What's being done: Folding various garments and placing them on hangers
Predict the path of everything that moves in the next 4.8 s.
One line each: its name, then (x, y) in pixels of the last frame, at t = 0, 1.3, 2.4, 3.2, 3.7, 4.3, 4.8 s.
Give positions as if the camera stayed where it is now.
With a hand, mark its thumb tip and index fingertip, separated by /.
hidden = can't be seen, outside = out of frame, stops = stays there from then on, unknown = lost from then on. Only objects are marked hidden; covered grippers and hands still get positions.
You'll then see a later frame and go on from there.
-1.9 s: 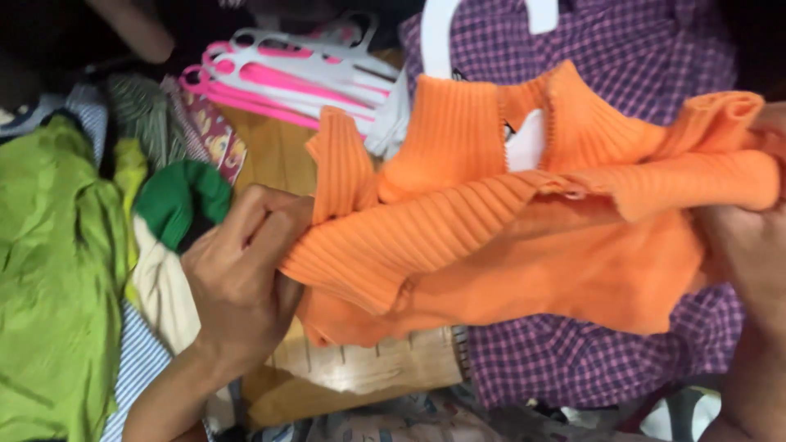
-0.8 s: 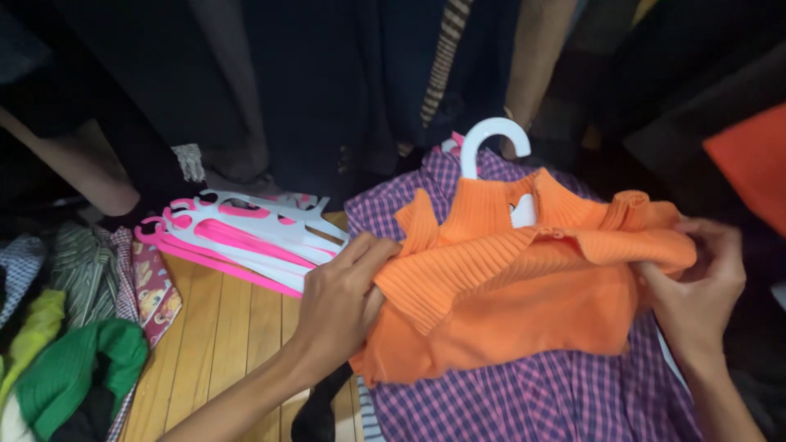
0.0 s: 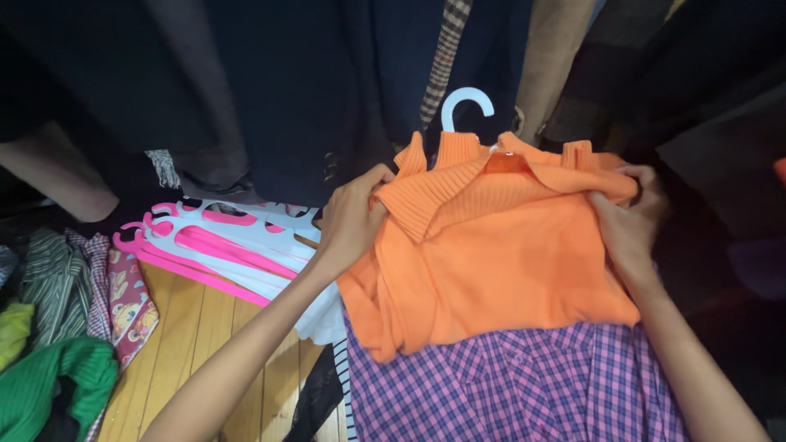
orange zip sweater on a white hanger: (491, 246) (479, 245) (516, 388) (514, 384) (516, 395) (507, 386) (512, 386)
left hand: (379, 204)/(387, 196) (419, 214)/(425, 179) outside outside outside outside outside
right hand: (594, 189)/(615, 176) (557, 194)/(567, 174) outside outside outside outside outside

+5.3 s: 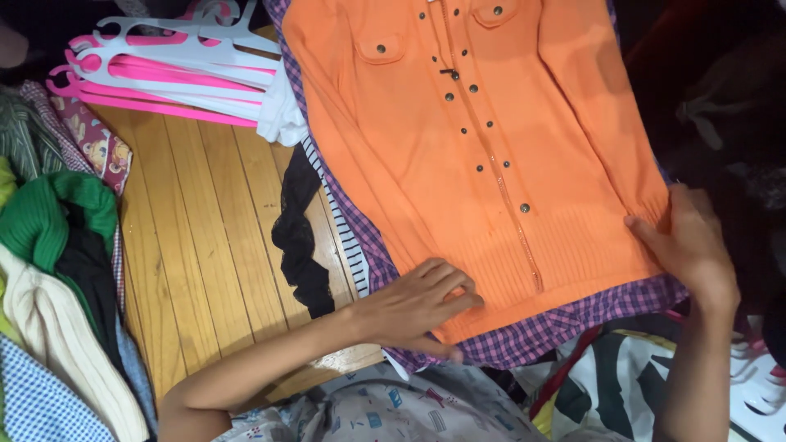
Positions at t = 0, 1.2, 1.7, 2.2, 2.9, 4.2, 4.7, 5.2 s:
orange zip sweater on a white hanger: (479, 141) (493, 150) (497, 149) (480, 127) stops
left hand: (462, 362)/(477, 304) (331, 108)/(349, 103) (368, 102)/(377, 99) (372, 139)/(359, 87) (221, 202)/(181, 146) (31, 382)/outside outside outside
right hand: (633, 218)/(661, 207) (432, 259)/(433, 251) (478, 239)/(478, 227) (423, 229)/(423, 177) (342, 220)/(328, 171) outside outside outside

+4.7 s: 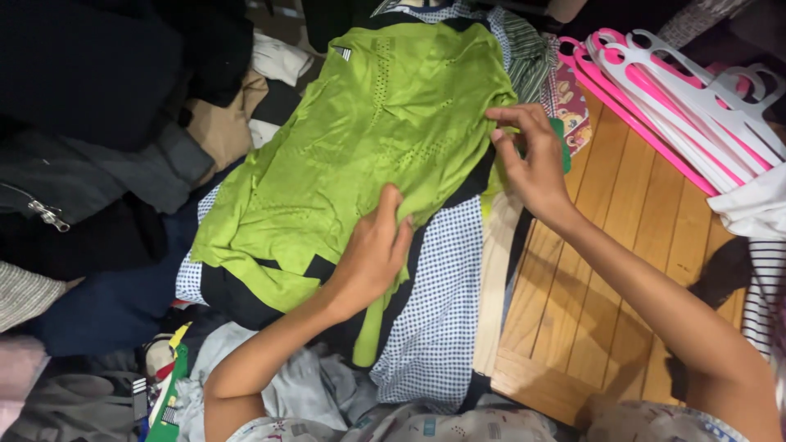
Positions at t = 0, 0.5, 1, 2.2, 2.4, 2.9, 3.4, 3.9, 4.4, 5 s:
lime green knit cardigan: (362, 160) (360, 160) (416, 163) (646, 268) (640, 273) (613, 267) (640, 234) (630, 247) stops
white plastic hanger: (700, 98) (700, 98) (700, 98) (700, 98) (700, 98) (700, 98) (700, 98) (700, 98) (684, 93) (673, 106)
left hand: (407, 223)/(405, 211) (442, 232)/(441, 223) (553, 251)/(552, 229) (655, 273)/(640, 252) (621, 210)/(613, 175) (567, 188)/(594, 158) (563, 143)/(598, 104) (595, 162)/(616, 134) (589, 220)/(602, 202) (585, 223)/(595, 203)
right hand: (498, 132)/(489, 112) (432, 158)/(443, 89) (553, 160)/(553, 77) (765, 291)/(752, 251) (757, 235)/(767, 216) (683, 214)/(682, 192) (750, 186)/(736, 171) (754, 163)/(758, 148) (744, 138)/(755, 128) (726, 135)/(737, 120)

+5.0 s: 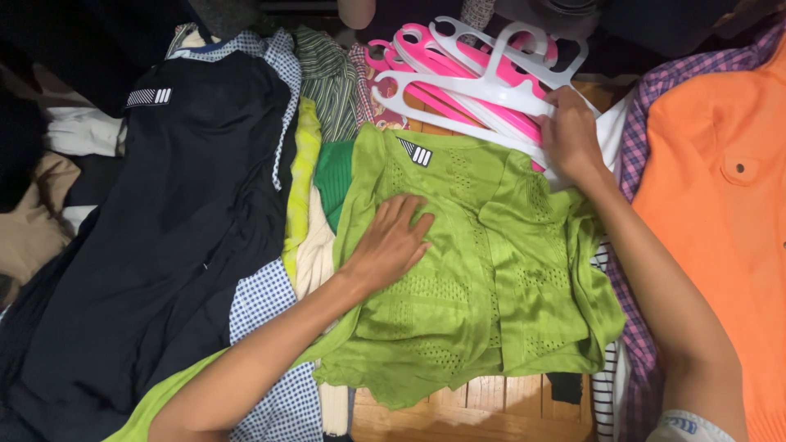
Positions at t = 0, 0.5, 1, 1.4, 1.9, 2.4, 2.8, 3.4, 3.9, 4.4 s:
lime green knit cardigan: (464, 264) (464, 264) (464, 264) (464, 264) (471, 257) (471, 252) (470, 243) stops
white plastic hanger: (491, 98) (474, 103) (485, 125) (538, 160) (538, 225) (543, 219) (529, 259) (497, 324) (484, 278) (499, 258)
left hand: (424, 245)/(428, 223) (424, 254)/(429, 228) (423, 254)/(430, 225) (428, 252)/(429, 225) (480, 356)/(493, 339) (435, 270)/(426, 269) (390, 233)/(392, 224) (412, 267)/(398, 244) (412, 252)/(418, 247) (400, 244)/(400, 240)
right hand: (543, 117)/(548, 101) (520, 128)/(518, 101) (520, 153)/(518, 116) (581, 189)/(589, 164) (578, 232)/(585, 211) (591, 231)/(606, 206) (579, 264)/(578, 232) (533, 313)/(517, 288) (525, 274)/(507, 250) (532, 259)/(524, 231)

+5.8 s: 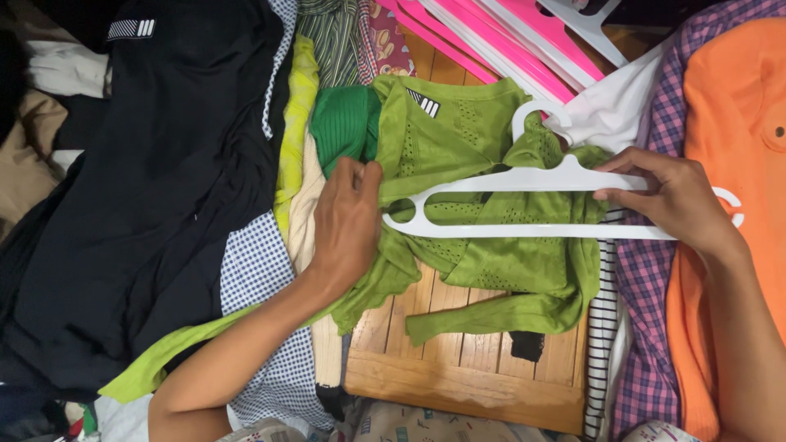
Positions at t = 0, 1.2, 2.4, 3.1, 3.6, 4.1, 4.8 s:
lime green knit cardigan: (473, 203) (471, 201) (465, 202) (470, 219) (467, 229) stops
white plastic hanger: (553, 190) (556, 205) (568, 170) (563, 170) (559, 168) (516, 193) (511, 195)
left hand: (348, 205)/(371, 184) (340, 228)/(388, 185) (405, 250)/(424, 216) (406, 187)/(396, 157) (366, 162)/(366, 147) (457, 241)/(455, 229) (424, 210)/(446, 208)
right hand: (599, 201)/(597, 178) (611, 208)/(602, 188) (609, 181)/(620, 156) (606, 185)/(618, 163) (599, 184)/(611, 162) (556, 203)/(568, 181) (547, 207)/(561, 186)

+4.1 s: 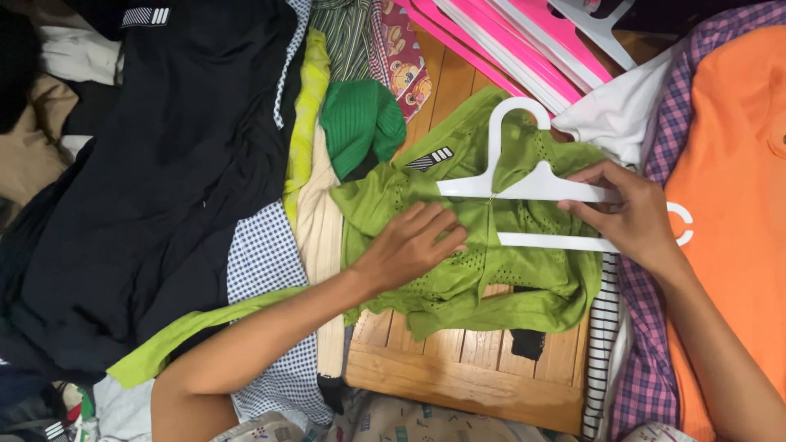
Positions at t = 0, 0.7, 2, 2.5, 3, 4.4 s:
white plastic hanger: (522, 194) (517, 196) (523, 193) (523, 193) (527, 181) (535, 176)
left hand: (462, 240)/(460, 228) (430, 208)/(453, 206) (429, 190)/(424, 188) (429, 185)/(428, 188) (497, 245)/(504, 248) (332, 110)/(343, 117)
right hand: (562, 205)/(574, 184) (553, 208)/(567, 188) (561, 204)/(576, 183) (558, 205)/(571, 185) (561, 194)/(581, 174) (574, 187)/(600, 170)

